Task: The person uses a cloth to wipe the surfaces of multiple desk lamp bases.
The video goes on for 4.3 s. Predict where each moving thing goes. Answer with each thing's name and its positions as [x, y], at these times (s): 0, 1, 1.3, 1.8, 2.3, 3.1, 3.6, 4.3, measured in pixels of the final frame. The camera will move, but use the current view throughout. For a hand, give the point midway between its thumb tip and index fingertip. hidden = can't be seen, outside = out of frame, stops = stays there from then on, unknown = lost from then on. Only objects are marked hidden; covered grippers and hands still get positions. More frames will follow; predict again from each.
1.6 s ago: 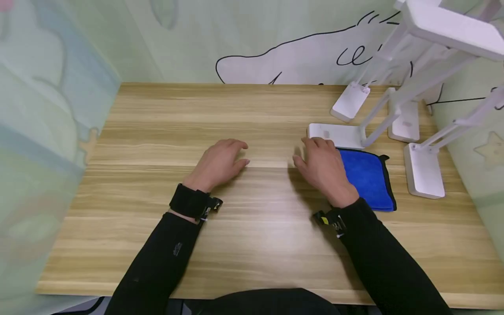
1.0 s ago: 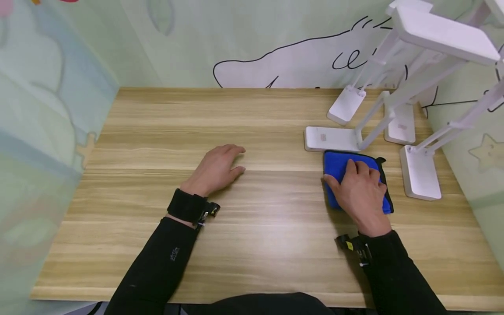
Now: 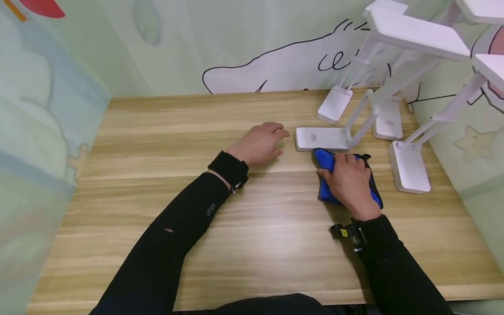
blue cloth with black trim: [346, 178] [344, 175] [340, 171] [318, 161] [303, 149] [296, 151] [297, 143] [290, 147]
white folding desk lamp: [373, 105] [359, 101] [339, 97] [299, 94] [272, 87] [260, 88] [245, 92] [245, 91]
left hand: [290, 143] [299, 143] [285, 144] [259, 148] [246, 153] [248, 152] [250, 163] [254, 164]
right hand: [334, 165] [331, 161] [327, 157] [303, 150] [287, 139] [299, 151] [302, 132] [291, 134]

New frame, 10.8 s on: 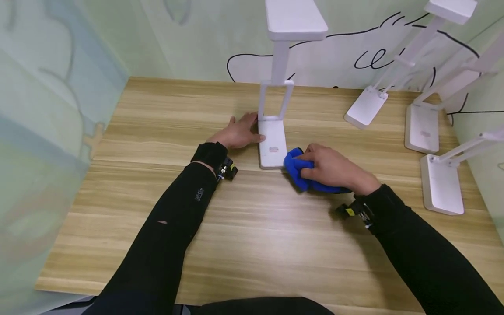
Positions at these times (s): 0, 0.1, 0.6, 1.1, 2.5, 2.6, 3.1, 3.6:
blue cloth with black trim: [304, 171] [308, 170] [278, 152] [273, 159] [292, 138] [284, 134] [282, 163] [277, 157]
right hand: [303, 165] [303, 158] [281, 157] [278, 163] [296, 136] [287, 133] [283, 163] [280, 154]

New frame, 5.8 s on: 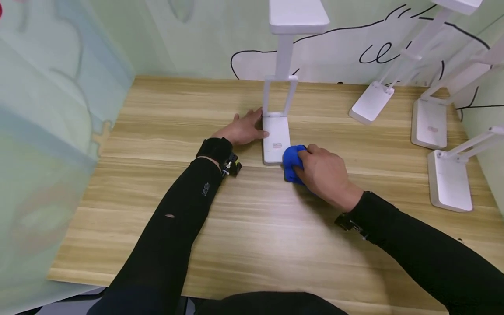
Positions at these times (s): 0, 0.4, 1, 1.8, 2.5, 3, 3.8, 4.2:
blue cloth with black trim: [295, 163] [311, 142] [309, 147] [269, 133] [268, 123] [267, 139] [263, 160] [249, 135]
right hand: [304, 168] [319, 140] [316, 128] [284, 135] [290, 132] stops

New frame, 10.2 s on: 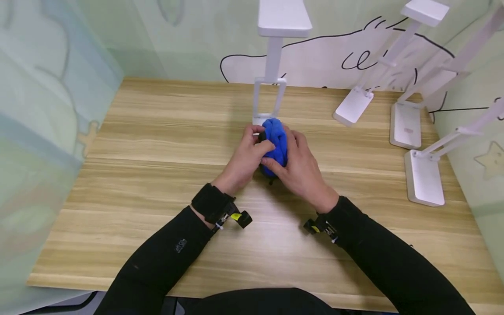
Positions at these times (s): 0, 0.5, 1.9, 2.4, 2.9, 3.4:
blue cloth with black trim: [273, 147] [305, 144] [300, 148] stops
white folding desk lamp: [270, 81] [270, 82] [238, 72] [196, 59] [169, 55] [162, 53]
left hand: [275, 138] [269, 139] [251, 140] [217, 128] [196, 123] [190, 121]
right hand: [278, 141] [310, 139] [308, 146] stops

